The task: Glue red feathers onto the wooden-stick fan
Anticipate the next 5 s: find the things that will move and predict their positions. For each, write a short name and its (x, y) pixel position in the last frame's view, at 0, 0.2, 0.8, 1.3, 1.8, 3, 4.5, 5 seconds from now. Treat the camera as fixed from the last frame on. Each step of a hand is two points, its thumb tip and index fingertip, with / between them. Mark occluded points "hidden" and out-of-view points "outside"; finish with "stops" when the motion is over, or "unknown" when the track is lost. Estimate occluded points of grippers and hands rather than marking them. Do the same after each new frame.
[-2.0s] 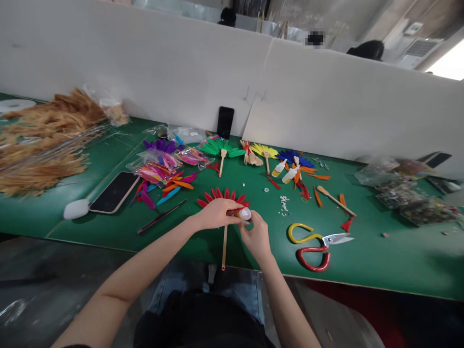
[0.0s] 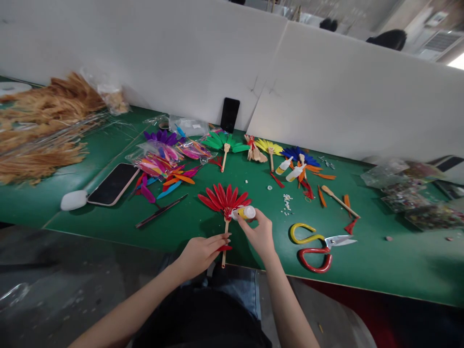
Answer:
white glue bottle with yellow label: (245, 213) (245, 213) (247, 215) (251, 216) (250, 218) (247, 220) (252, 221) (293, 209)
red feather: (225, 248) (225, 248) (225, 247) (223, 238) (222, 236) (222, 236) (221, 236) (212, 228)
left hand: (219, 248)/(231, 243) (220, 248)/(231, 243) (220, 247)/(230, 243) (218, 238)/(227, 233) (218, 237)/(227, 231) (217, 237)/(226, 231) (217, 237)/(227, 230) (209, 231)/(219, 224)
right hand: (239, 215)/(241, 214) (238, 215)/(241, 215) (240, 216)/(242, 216) (243, 217)/(244, 215) (242, 219)/(244, 216) (240, 222)/(241, 217) (244, 222)/(245, 215) (296, 209)/(284, 211)

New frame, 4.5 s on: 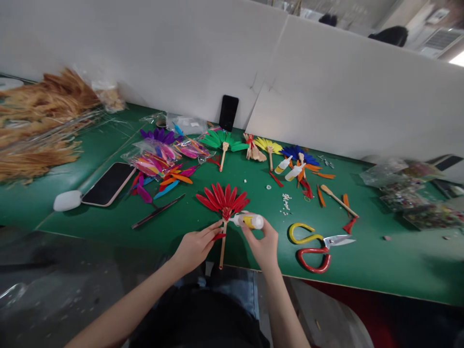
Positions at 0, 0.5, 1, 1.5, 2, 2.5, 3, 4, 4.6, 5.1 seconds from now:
white glue bottle with yellow label: (250, 221) (291, 210) (279, 194) (284, 150) (268, 167) (261, 175) stops
red feather: (219, 237) (209, 229) (201, 221) (191, 226) (189, 225) (190, 224) (210, 227) (248, 231) (248, 216) (245, 216)
left hand: (214, 238)/(225, 231) (206, 232)/(216, 224) (202, 224)/(209, 219) (199, 222)/(203, 220) (199, 218)/(202, 219) (201, 218)/(203, 218) (217, 233)/(213, 247) (230, 233)/(222, 244) (213, 219)/(221, 205) (222, 230)/(229, 212)
right hand: (242, 223)/(243, 216) (295, 210)/(283, 211) (283, 196)/(278, 194) (283, 153)/(278, 148) (261, 169)/(265, 165) (254, 181)/(265, 170) (240, 241)/(236, 221) (240, 226)/(233, 231) (241, 213)/(243, 202) (239, 212)/(242, 198)

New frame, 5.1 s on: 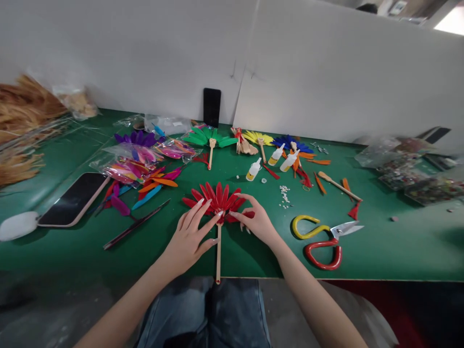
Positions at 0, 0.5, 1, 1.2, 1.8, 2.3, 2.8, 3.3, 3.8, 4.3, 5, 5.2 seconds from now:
left hand: (216, 237)/(221, 215) (218, 247)/(222, 220) (218, 246)/(222, 220) unknown
right hand: (233, 212)/(235, 197) (233, 212)/(237, 196) (249, 199)/(246, 196) (248, 199)/(246, 198) (247, 201)/(248, 192) (244, 205)/(253, 187) (242, 204)/(244, 189) (246, 202)/(245, 192) stops

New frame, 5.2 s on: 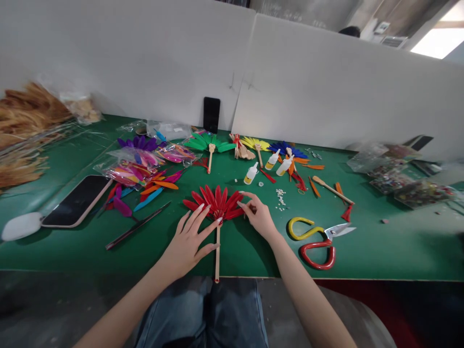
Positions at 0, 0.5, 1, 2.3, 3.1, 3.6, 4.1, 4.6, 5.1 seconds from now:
right hand: (241, 204)/(240, 195) (246, 199)/(243, 194) (251, 198)/(247, 193) (240, 196)/(242, 203) (239, 195)/(242, 203) (239, 194)/(242, 204) (245, 191)/(245, 206) (238, 205)/(243, 215) (238, 205)/(241, 214)

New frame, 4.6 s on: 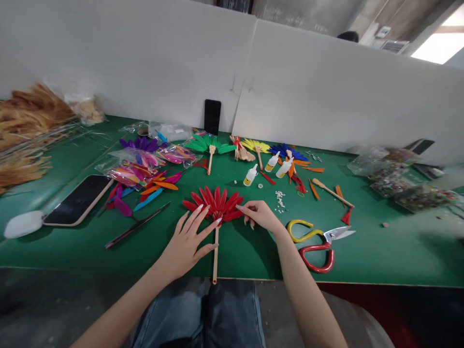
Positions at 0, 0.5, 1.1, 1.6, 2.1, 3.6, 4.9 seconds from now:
right hand: (237, 207)/(242, 217) (237, 207)/(240, 216) (245, 196)/(243, 209) (243, 196)/(238, 204) (250, 193)/(246, 193) (263, 190)/(262, 193) (265, 191)/(262, 192)

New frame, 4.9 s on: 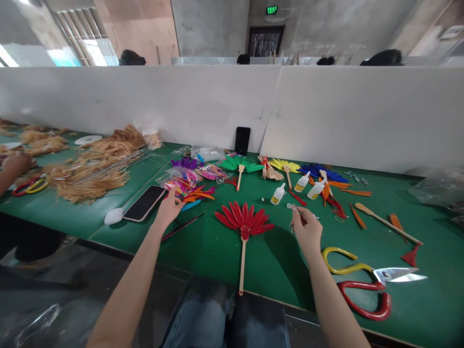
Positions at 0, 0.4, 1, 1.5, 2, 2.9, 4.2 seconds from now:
red feather: hidden (166, 188) (253, 221) (281, 233) (273, 232) (272, 233) (268, 231)
left hand: (185, 202)/(182, 189) (172, 189)/(168, 179) (252, 214)/(268, 199) (232, 239)/(240, 224) (238, 249)/(246, 227) (243, 259)/(250, 233) (247, 264)/(252, 235)
right hand: (294, 208)/(291, 211) (294, 208)/(290, 211) (240, 225)/(244, 234) (274, 231)/(276, 239) (265, 229)/(272, 228) (266, 230)/(271, 222) (266, 229)/(272, 218)

